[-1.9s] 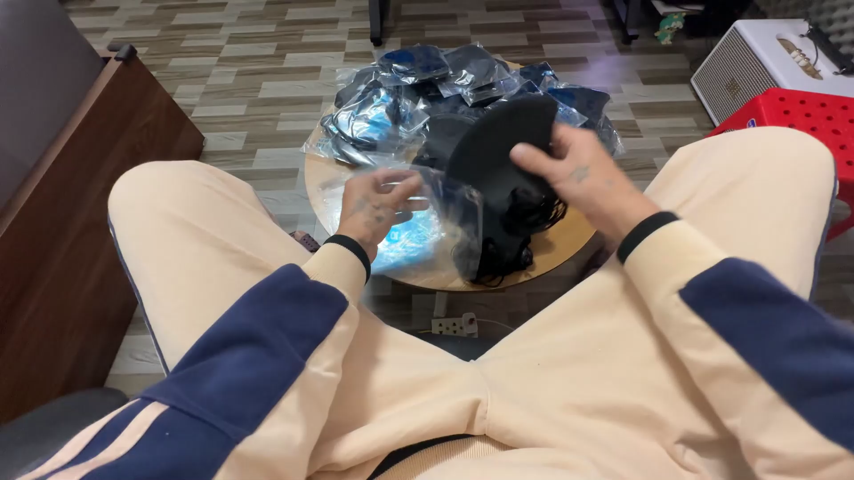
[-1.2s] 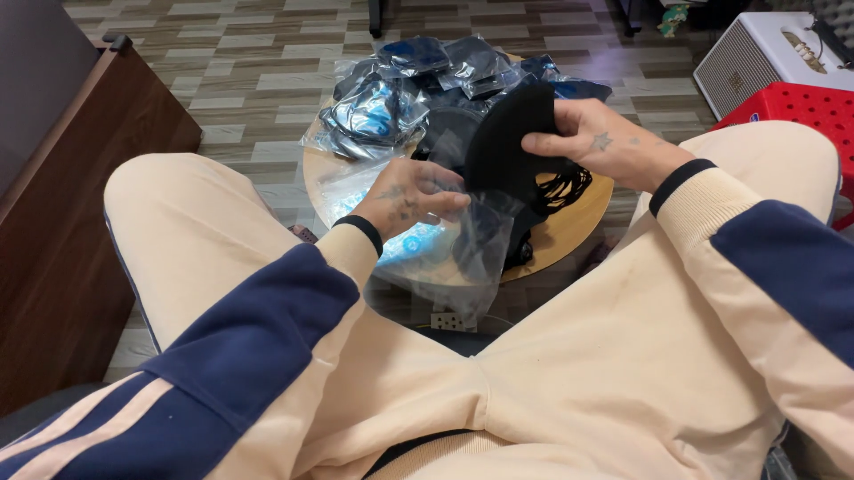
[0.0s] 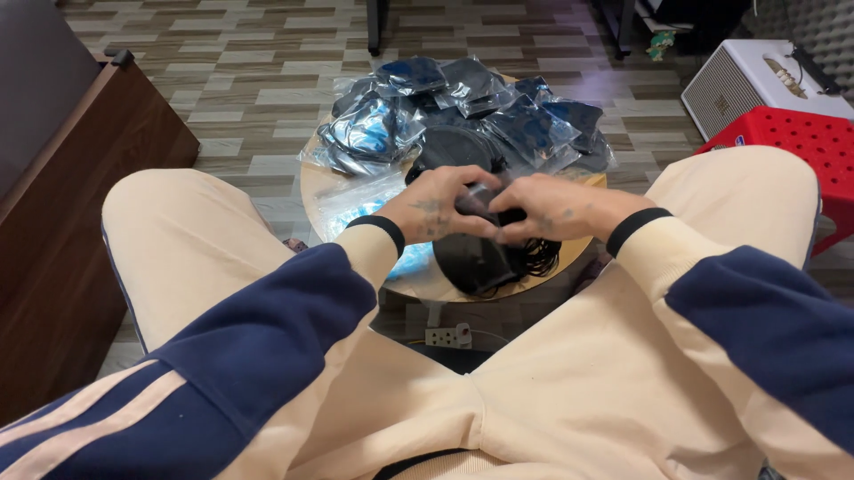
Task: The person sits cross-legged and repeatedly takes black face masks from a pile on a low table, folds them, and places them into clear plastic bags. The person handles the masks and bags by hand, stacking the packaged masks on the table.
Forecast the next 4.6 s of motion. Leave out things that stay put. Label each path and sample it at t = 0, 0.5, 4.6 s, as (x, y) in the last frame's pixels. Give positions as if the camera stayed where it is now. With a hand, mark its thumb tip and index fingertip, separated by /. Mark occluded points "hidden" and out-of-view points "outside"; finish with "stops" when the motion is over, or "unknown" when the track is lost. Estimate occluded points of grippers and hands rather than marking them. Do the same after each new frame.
clear plastic bag: (474, 240) (479, 203) (494, 99)
small stack of black masks: (478, 237) (482, 206) (504, 117)
left hand: (500, 236)/(500, 186) (455, 204)/(437, 183) (470, 123)/(473, 130)
right hand: (497, 238)/(494, 230) (511, 215)/(503, 215) (709, 188)/(674, 199)

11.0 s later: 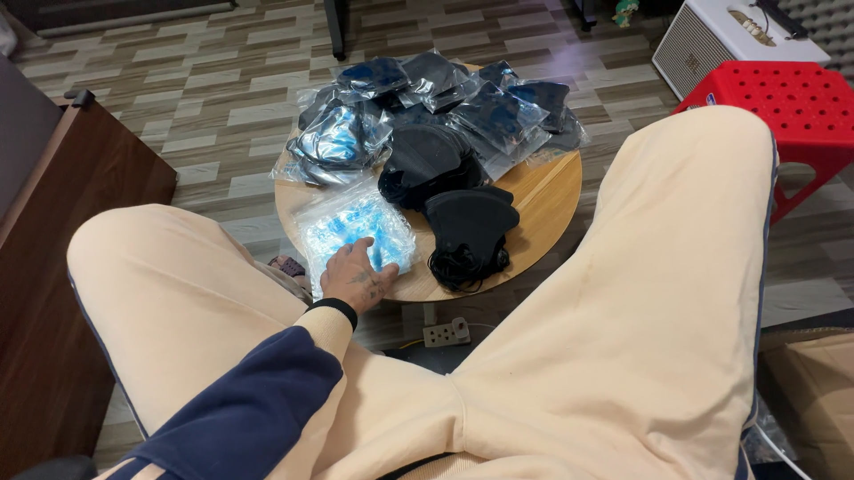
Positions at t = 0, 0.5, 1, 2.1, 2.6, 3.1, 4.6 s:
thick stack of black masks: hidden hidden (582, 91) (519, 176) (505, 194) stops
black face mask: hidden hidden hidden hidden hidden (450, 221) (409, 255)
left hand: (395, 264)/(369, 240) (399, 240)/(377, 217) (389, 241)/(369, 224) (394, 254)/(380, 236) (395, 250)/(379, 231) (395, 248)/(391, 233) (383, 232)/(379, 245)

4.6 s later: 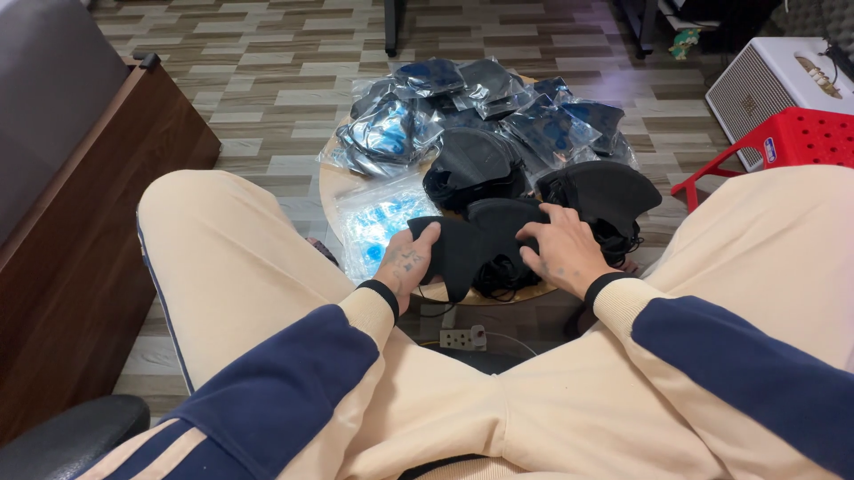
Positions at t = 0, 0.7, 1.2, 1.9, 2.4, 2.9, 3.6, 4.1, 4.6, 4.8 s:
black face mask: (451, 251) (447, 246) (439, 235) (462, 242) (484, 239) (481, 239) (445, 246) (443, 247) (438, 234) (448, 224)
black face mask: (504, 223) (503, 224) (530, 228) (486, 243) (490, 239) (487, 239) (448, 246) (445, 247) (441, 235) hidden
black face mask: hidden hidden hidden hidden hidden hidden (500, 222) (499, 227) (509, 273) (475, 263)
left hand: (436, 223)/(426, 237) (433, 212)/(428, 229) (437, 220)/(426, 227) (457, 204)/(461, 227) (446, 198)/(452, 196) (434, 184)/(469, 190) (434, 217)/(422, 227) (431, 219)/(420, 229) (426, 215)/(415, 226) (466, 216)/(456, 225)
right hand: (525, 251)/(522, 240) (532, 215)/(532, 205) (560, 194)/(559, 193) (502, 232)/(508, 224) (515, 218)/(507, 219) (504, 216)/(494, 232) (514, 259)/(513, 244) (525, 227)/(525, 224) (518, 239)/(506, 238) (495, 241)/(493, 233)

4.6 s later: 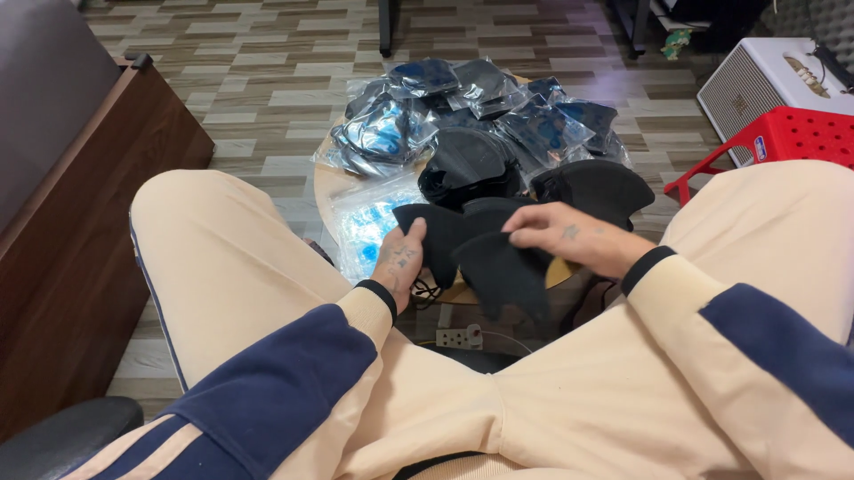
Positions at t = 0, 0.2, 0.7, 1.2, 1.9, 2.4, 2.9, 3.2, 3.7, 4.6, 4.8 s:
black face mask: (434, 233) (443, 223) (465, 242) (478, 237) (435, 228) (437, 222) (441, 224) (447, 232) (445, 236) (454, 244) (464, 247)
black face mask: (504, 271) (471, 261) (478, 244) (480, 237) (438, 228) (440, 222) (443, 224) (450, 232) (448, 236) hidden hidden
black face mask: hidden hidden hidden hidden hidden (507, 217) (507, 217) (507, 217) (499, 222) (474, 249) (479, 249)
left hand: (422, 214)/(411, 225) (461, 214)/(451, 224) (459, 200)/(459, 225) (433, 183)/(458, 176) (428, 206)/(424, 229) (419, 204)/(419, 226) (424, 206)/(426, 228) (432, 212)/(426, 227) (425, 214)/(419, 226) (462, 215)/(458, 229) (472, 209)/(470, 230)
right hand: (513, 237)/(501, 236) (490, 239)/(488, 231) (495, 225)/(504, 222) (501, 216)/(490, 230) (473, 255)/(456, 229) (470, 265)/(495, 288) (485, 239)/(497, 251) (514, 256)/(511, 244) (529, 219)/(530, 204) (501, 227)/(503, 225) (505, 226)/(506, 226)

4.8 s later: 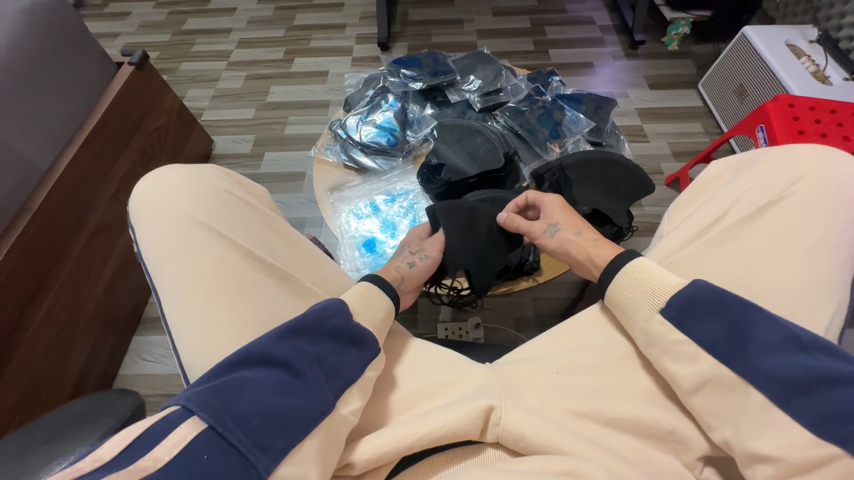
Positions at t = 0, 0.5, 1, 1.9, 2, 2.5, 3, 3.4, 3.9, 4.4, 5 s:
black face mask: (462, 240) (478, 237) (478, 231) (453, 246) (452, 245) (448, 241) (451, 241) (460, 243) (473, 233) (474, 232) (447, 244)
black face mask: (475, 240) (483, 238) (481, 231) (454, 245) (453, 245) (449, 241) hidden hidden hidden hidden hidden
black face mask: hidden hidden hidden (490, 211) (489, 212) (502, 208) (467, 241) (468, 243) (477, 233) (476, 232) (450, 244)
left hand: (469, 201)/(468, 223) (450, 186)/(469, 192) (429, 181)/(462, 186) (433, 224)/(419, 234) (434, 222)/(421, 233) (433, 216)/(419, 227) (459, 209)/(449, 221) (438, 168)/(443, 211) (422, 180)/(448, 177) (425, 186)/(453, 185) (429, 218)/(425, 227)
right hand: (503, 218)/(504, 219) (505, 210)/(493, 218) (503, 205)/(493, 219) (511, 239)/(511, 228) (517, 226)/(519, 219) (535, 189)/(534, 183) (489, 227)/(487, 221) (492, 226)/(497, 223) (497, 210)/(488, 220) (495, 210)/(489, 227) (503, 225)/(505, 218)

